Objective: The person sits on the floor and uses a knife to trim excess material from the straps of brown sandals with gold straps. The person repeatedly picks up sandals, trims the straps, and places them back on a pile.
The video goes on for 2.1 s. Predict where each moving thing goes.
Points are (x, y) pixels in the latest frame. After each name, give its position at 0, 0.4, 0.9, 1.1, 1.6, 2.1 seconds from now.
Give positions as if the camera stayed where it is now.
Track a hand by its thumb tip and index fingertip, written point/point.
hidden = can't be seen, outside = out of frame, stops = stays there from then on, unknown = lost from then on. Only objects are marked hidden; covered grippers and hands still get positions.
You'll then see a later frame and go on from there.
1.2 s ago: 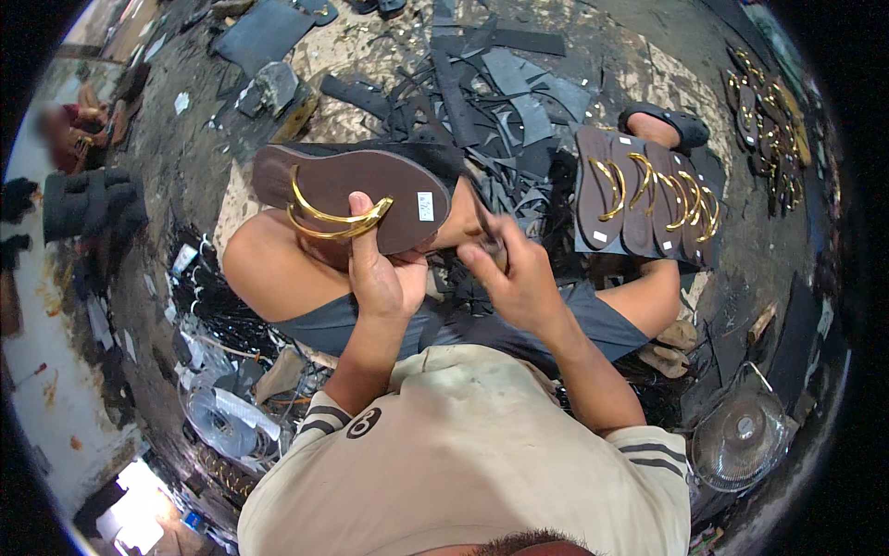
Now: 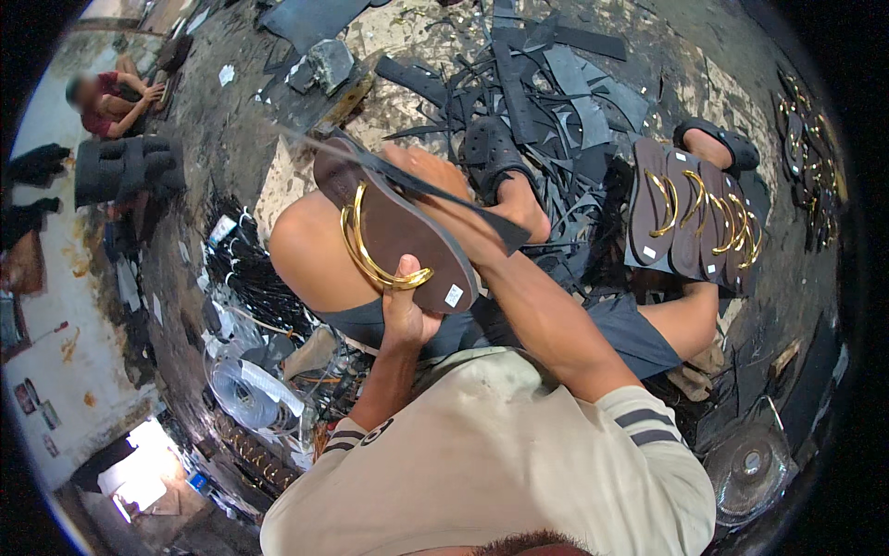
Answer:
brown sandal with gold straps: (392, 229) (466, 250) (432, 300) (434, 303) (440, 316) (468, 332)
long-bladed knife: (361, 161) (494, 94) (473, 247) (446, 223) (388, 248) (417, 274)
left hand: (422, 285)/(434, 260) (423, 267)/(445, 236) (419, 221)/(442, 225) (429, 234)/(448, 233) (455, 276)/(463, 266) (498, 314)/(498, 294)
right hand: (391, 173)/(396, 153) (468, 178)/(472, 173) (506, 280)/(505, 258) (499, 261)/(497, 236) (503, 267)/(483, 242) (531, 279)/(497, 253)

